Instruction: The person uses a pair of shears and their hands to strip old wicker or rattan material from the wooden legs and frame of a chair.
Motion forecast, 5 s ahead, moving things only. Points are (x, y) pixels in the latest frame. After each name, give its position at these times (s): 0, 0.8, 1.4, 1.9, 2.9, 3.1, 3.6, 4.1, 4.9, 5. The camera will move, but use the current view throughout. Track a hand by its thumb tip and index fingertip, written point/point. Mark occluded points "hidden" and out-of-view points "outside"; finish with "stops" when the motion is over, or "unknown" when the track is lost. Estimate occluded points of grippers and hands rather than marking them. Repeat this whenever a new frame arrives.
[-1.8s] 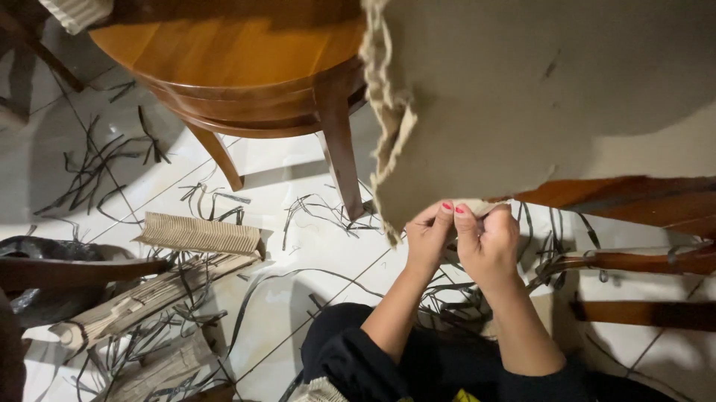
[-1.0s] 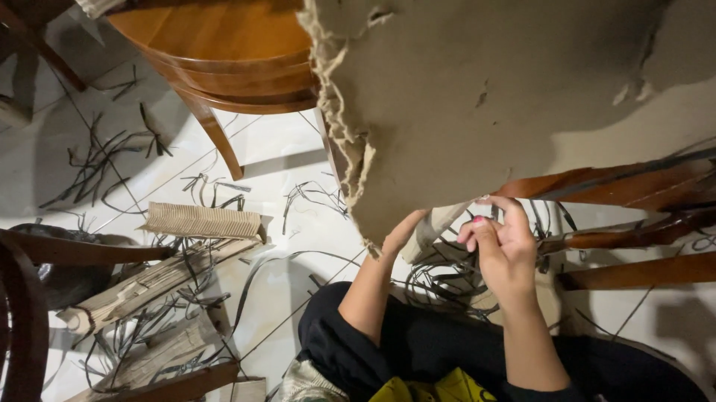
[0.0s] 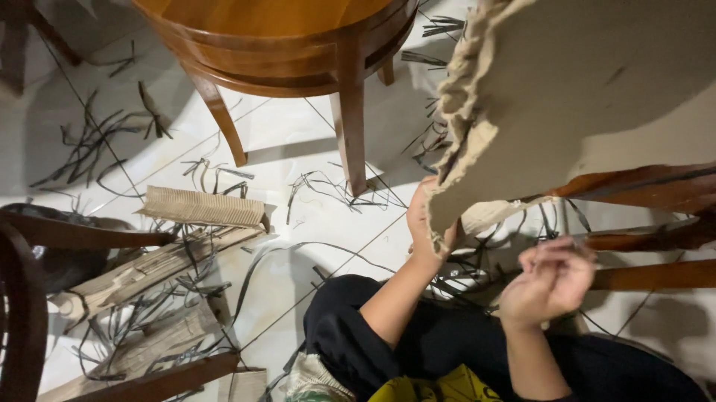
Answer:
dark grey plastic twine bundle: (556, 229) (528, 214) (508, 204) (500, 200) (416, 190) (414, 187) (418, 179) (423, 228) (504, 224) (513, 235)
left hand: (466, 191)/(454, 185) (462, 200)/(459, 197) (465, 193)/(463, 190) (458, 191)/(458, 186) (461, 192)/(457, 190) (459, 191)/(455, 182) (446, 193)/(442, 161) (461, 206)/(456, 200) (493, 226)/(503, 220) (499, 232)/(507, 222)
right hand: (553, 246)/(551, 255) (463, 209)/(466, 215) (504, 210)/(495, 210) (464, 190)/(468, 187) (474, 175)/(493, 171) (473, 174)/(496, 171) (468, 181)/(489, 181) (477, 180)/(490, 170) (496, 209)/(501, 195) (493, 225)/(486, 228)

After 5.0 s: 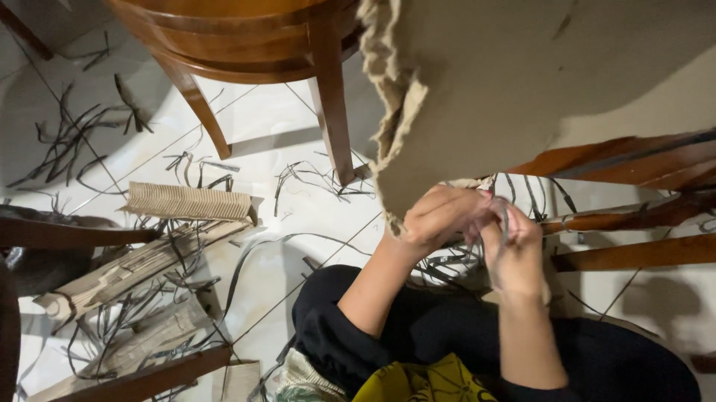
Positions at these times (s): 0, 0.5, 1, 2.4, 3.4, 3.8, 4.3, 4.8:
dark grey plastic twine bundle: (500, 221) (502, 199) (472, 216) (481, 202) (476, 195) (465, 192) (482, 193) (492, 216)
left hand: (485, 218)/(494, 207) (496, 216)/(495, 203) (483, 211)/(490, 209) (464, 213)/(466, 208) (445, 177)/(440, 165) (447, 199)/(437, 191) (458, 210)/(470, 209) (467, 209)/(482, 197)
right hand: (481, 212)/(474, 215) (501, 225)/(493, 218) (489, 215)/(494, 206) (515, 192)/(503, 192) (527, 188)/(503, 197) (486, 187)/(488, 192) (513, 200)/(503, 199) (467, 260)/(475, 249)

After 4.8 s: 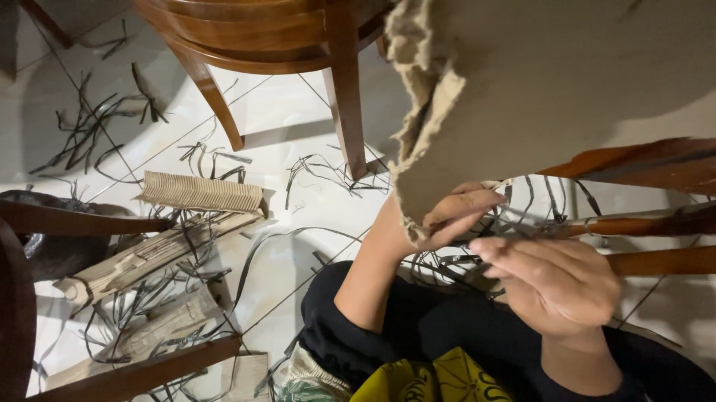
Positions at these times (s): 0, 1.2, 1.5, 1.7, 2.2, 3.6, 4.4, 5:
dark grey plastic twine bundle: (509, 218) (495, 227) (507, 233) (531, 223) (517, 194) (489, 192) (486, 202) (484, 208)
left hand: (482, 209)/(498, 197) (473, 206)/(466, 182) (494, 188)/(484, 209) (466, 202)/(484, 203) (483, 198)/(486, 194) (485, 197)/(448, 179) (466, 213)/(450, 172) (477, 214)/(443, 157)
right hand: (480, 264)/(489, 252) (488, 221)/(485, 205) (491, 221)/(507, 212) (512, 199)/(513, 202) (484, 235)/(493, 225) (507, 179)/(493, 187) (493, 202)/(497, 201) (487, 210)/(491, 206)

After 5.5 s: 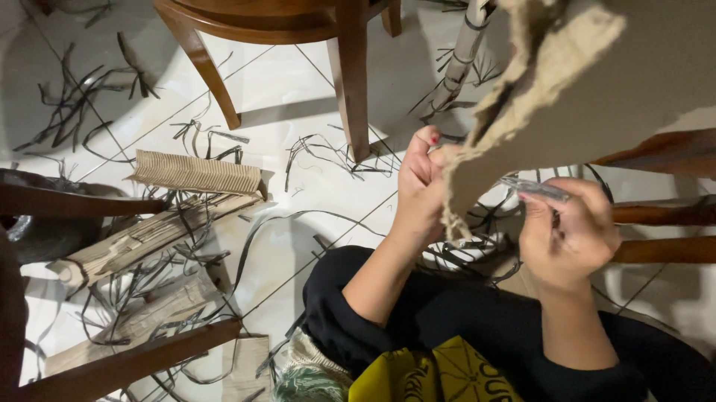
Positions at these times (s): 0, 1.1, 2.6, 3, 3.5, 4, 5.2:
dark grey plastic twine strand: hidden hidden (434, 285) (436, 283) (451, 276) (475, 314) (519, 269)
left hand: (466, 171)/(439, 148) (448, 316)/(439, 308) (469, 331)/(453, 334) (465, 332)/(453, 334) (468, 334)/(450, 329) (465, 321)/(466, 283) (458, 325)/(446, 320)
right hand: (535, 185)/(536, 192) (474, 293)/(467, 282) (442, 296)/(439, 296) (428, 293)/(432, 275) (452, 283)/(451, 277) (478, 330)/(476, 327) (514, 262)/(525, 262)

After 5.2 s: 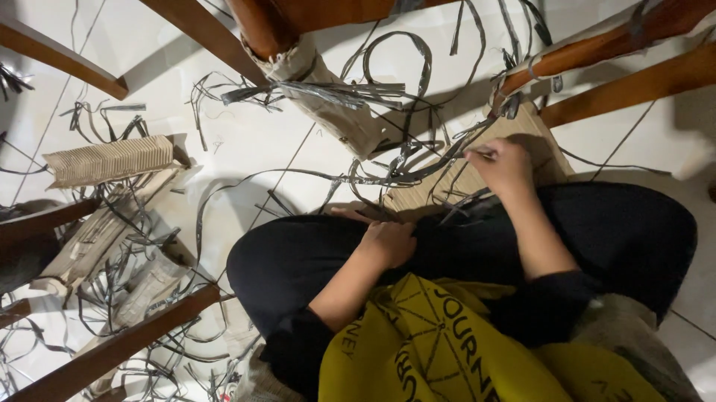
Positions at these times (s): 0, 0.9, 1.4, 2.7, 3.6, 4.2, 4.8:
dark grey plastic twine strand: (470, 162) (463, 215) (490, 212) (374, 159) (310, 72) (325, 68) (291, 85)
left hand: (415, 238)/(408, 234) (445, 222)/(451, 221) (430, 232)/(419, 181) (321, 168)/(345, 169) (341, 104)/(299, 73) (307, 75)/(312, 68) (303, 99)/(272, 63)
right hand: (463, 156)/(479, 151) (493, 156)/(498, 170) (557, 160)/(540, 177) (414, 149)/(430, 146) (358, 90)/(355, 94) (322, 107)/(364, 93) (348, 116)/(355, 71)

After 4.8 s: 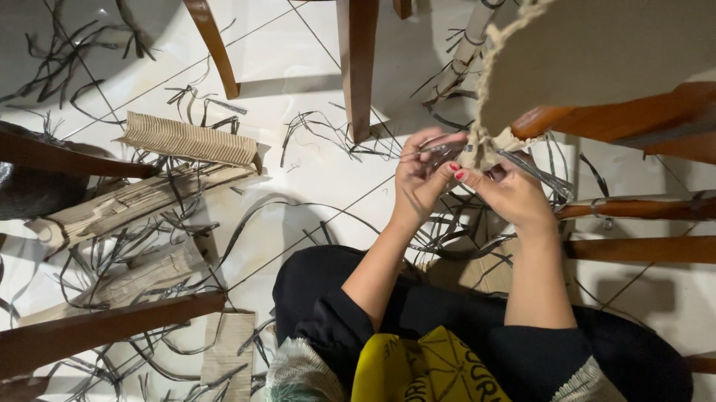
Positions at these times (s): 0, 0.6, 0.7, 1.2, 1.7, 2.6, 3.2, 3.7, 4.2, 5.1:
dark grey plastic twine strand: (442, 148) (415, 164) (425, 169) (478, 192) (472, 205) (480, 194) (484, 210) (484, 195) (479, 200) (464, 184)
left hand: (460, 161)/(442, 129) (426, 174)/(445, 196) (429, 172)/(441, 179) (462, 180)/(461, 187) (473, 198)/(472, 190) (491, 203)/(485, 188) (485, 210)/(484, 188) (489, 210)/(487, 197) (464, 215)/(474, 184) (472, 209)/(477, 199)
right hand: (463, 186)/(478, 157) (457, 182)/(484, 157) (453, 176)/(485, 152) (503, 194)/(497, 187) (457, 242)/(454, 241) (482, 211)/(495, 198) (496, 214)/(492, 218) (481, 207)/(484, 202) (499, 209)/(498, 208) (471, 194)/(491, 183)

